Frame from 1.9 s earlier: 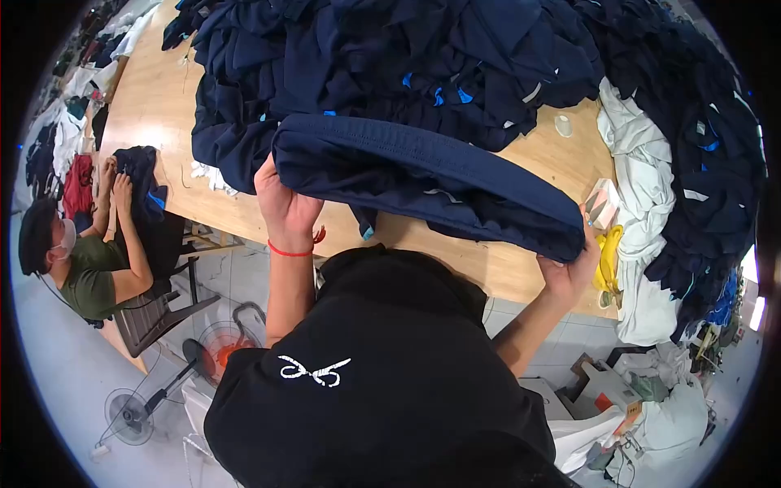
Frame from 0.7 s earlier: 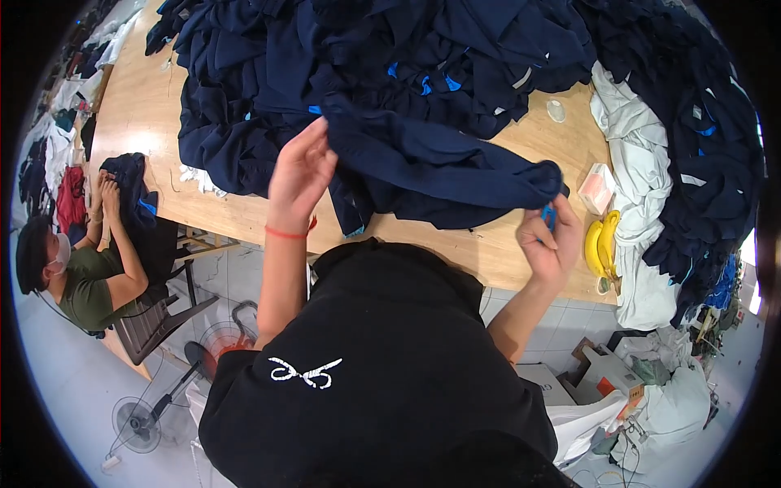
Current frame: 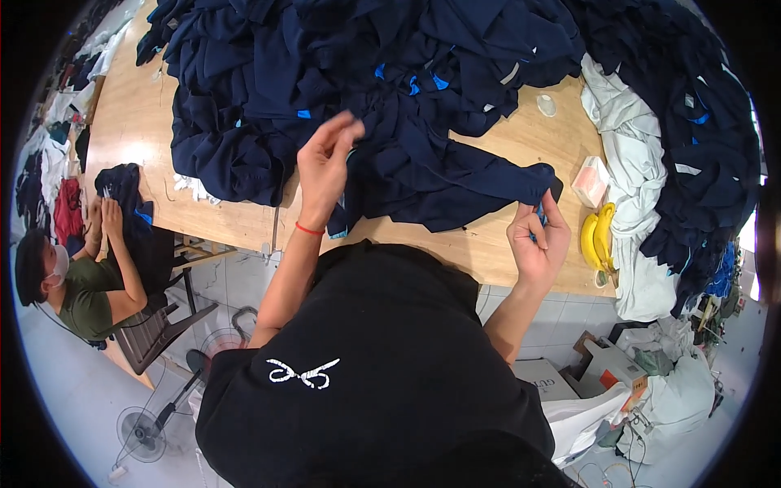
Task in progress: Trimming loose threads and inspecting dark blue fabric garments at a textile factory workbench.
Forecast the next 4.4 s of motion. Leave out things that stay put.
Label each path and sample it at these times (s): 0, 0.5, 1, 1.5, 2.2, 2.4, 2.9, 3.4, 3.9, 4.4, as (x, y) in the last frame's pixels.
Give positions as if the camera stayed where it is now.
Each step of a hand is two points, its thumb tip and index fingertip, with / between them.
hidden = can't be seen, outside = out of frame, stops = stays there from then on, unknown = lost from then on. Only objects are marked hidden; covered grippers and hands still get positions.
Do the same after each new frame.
navy shorts with light blue trim: (433, 181) (446, 201) (447, 203) (456, 209) (427, 220) (427, 220) (430, 221) (430, 221) (394, 205) (417, 207)
blue thread snips: (538, 220) (554, 233) (596, 240) (591, 223) (522, 217) (527, 217) (530, 219) (531, 220) (507, 161) hidden
left hand: (364, 144)/(361, 125) (429, 164)/(434, 182) (399, 153)/(406, 173) (421, 193)/(424, 194) (413, 181)/(420, 194) (414, 182)/(424, 192) (413, 192)/(424, 191) (412, 192)/(428, 193) (335, 177)/(349, 176) (387, 179)/(401, 168)
right hand: (548, 195)/(548, 190) (557, 203)/(555, 213) (581, 201)/(592, 204) (566, 197)/(578, 190) (478, 209)/(481, 218) (487, 209)/(487, 217) (491, 208)/(491, 219) (490, 210)/(490, 219) (503, 170)/(514, 157) (414, 167)/(416, 152)

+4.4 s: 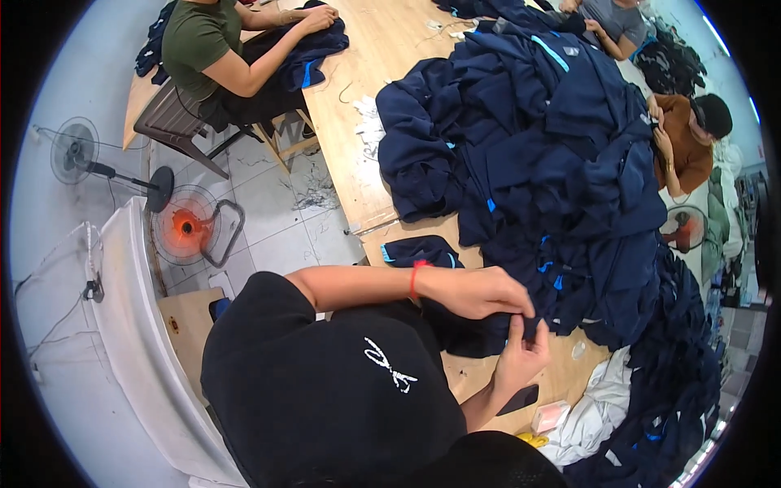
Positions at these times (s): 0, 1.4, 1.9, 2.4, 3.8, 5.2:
navy shorts with light blue trim: (470, 327) (452, 303) (452, 303) (452, 303) (478, 318) (467, 307)
white fabric strip: hidden (527, 275) (521, 264) (529, 363) (556, 347) (521, 283)
left hand: (518, 314)/(528, 317) (525, 261)/(523, 265) (517, 272)/(516, 272) (511, 262)/(513, 262) (510, 340)/(524, 336) (538, 287)/(545, 298)
right hand: (518, 316)/(526, 310) (517, 270)/(546, 254) (534, 418)/(531, 423) (535, 366)/(532, 358) (519, 347)/(548, 340) (506, 335)/(518, 317)

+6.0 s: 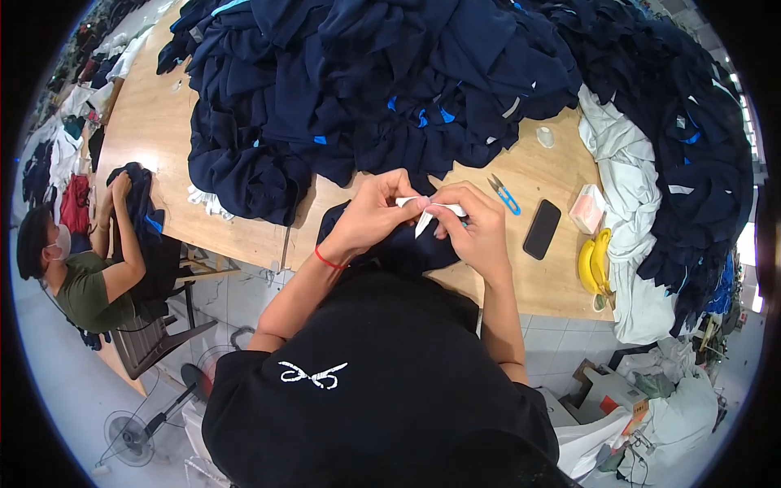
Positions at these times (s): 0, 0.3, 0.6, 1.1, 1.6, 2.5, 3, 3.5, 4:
navy shorts with light blue trim: (400, 242) (414, 247) (412, 244) (404, 246) (425, 231) (417, 224) (406, 239) (407, 235) (395, 246)
white fabric strip: (423, 211) (423, 214) (439, 199) (421, 207) (459, 215) (436, 269) (426, 211) (419, 222) (424, 214)
left hand: (426, 199)/(415, 204) (423, 232)/(404, 227) (410, 217)/(424, 202) (418, 204)/(424, 209) (401, 177)/(402, 214) (389, 288)/(362, 277) (406, 209)/(410, 202) (404, 208)/(390, 205) (426, 218)/(434, 221)
right hand: (433, 207)/(436, 203) (426, 201)/(423, 204) (433, 192)/(432, 188) (429, 212)/(434, 202) (511, 215)/(496, 234) (470, 275)/(472, 284) (429, 218)/(437, 200) (451, 244)/(444, 234) (428, 208)/(430, 202)

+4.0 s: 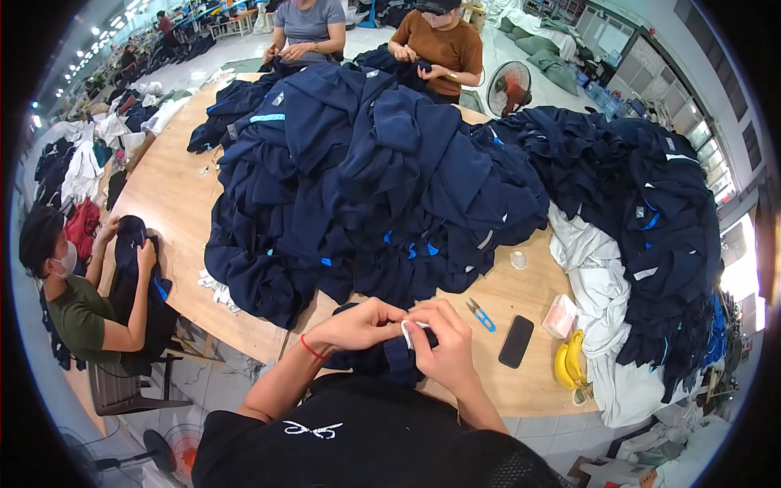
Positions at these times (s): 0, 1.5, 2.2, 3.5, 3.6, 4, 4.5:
navy shorts with light blue trim: (384, 354) (390, 355) (393, 348) (384, 305) (383, 321) (404, 293) (103, 406)
white fabric strip: (409, 329) (420, 314) (402, 300) hidden hidden hidden hidden
left hand: (410, 332)/(416, 335) (402, 321)/(411, 312) (404, 306)/(404, 299) (375, 297)/(383, 291) (380, 298)/(370, 278) (389, 336)/(363, 272) (152, 423)/(142, 427)
right hand: (412, 325)/(413, 319) (421, 308)/(421, 309) (413, 312)/(416, 302) (420, 337)/(411, 306) (391, 354)/(396, 316) (408, 315)/(425, 270) (281, 357)/(249, 340)

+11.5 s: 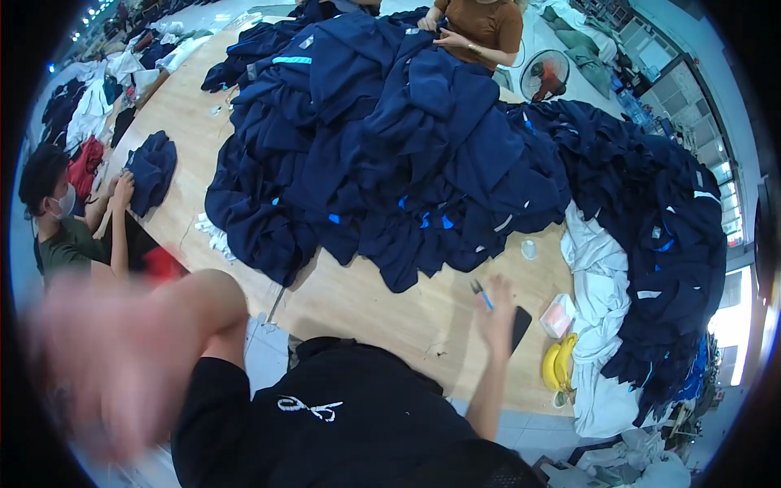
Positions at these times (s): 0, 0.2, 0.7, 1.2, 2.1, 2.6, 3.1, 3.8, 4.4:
navy shorts with white stripe: hidden hidden (407, 248) (400, 295) (412, 289) (381, 276) (410, 293) (389, 288) (360, 273)
left hand: (248, 442)/(128, 414) (385, 133)/(366, 107) (372, 392)/(371, 398) (373, 233)/(385, 230) (407, 302)/(412, 292) (372, 293)/(379, 261) (351, 262)/(372, 250) (359, 278)/(351, 246) (355, 254)/(359, 221)
right hand: (485, 290)/(495, 271) (466, 302)/(480, 287) (471, 303)/(477, 293) (468, 295)/(476, 280) (442, 307)/(444, 301) (434, 334)/(450, 316) (488, 291)/(496, 286) (481, 346)/(496, 335) (462, 313)/(467, 302)

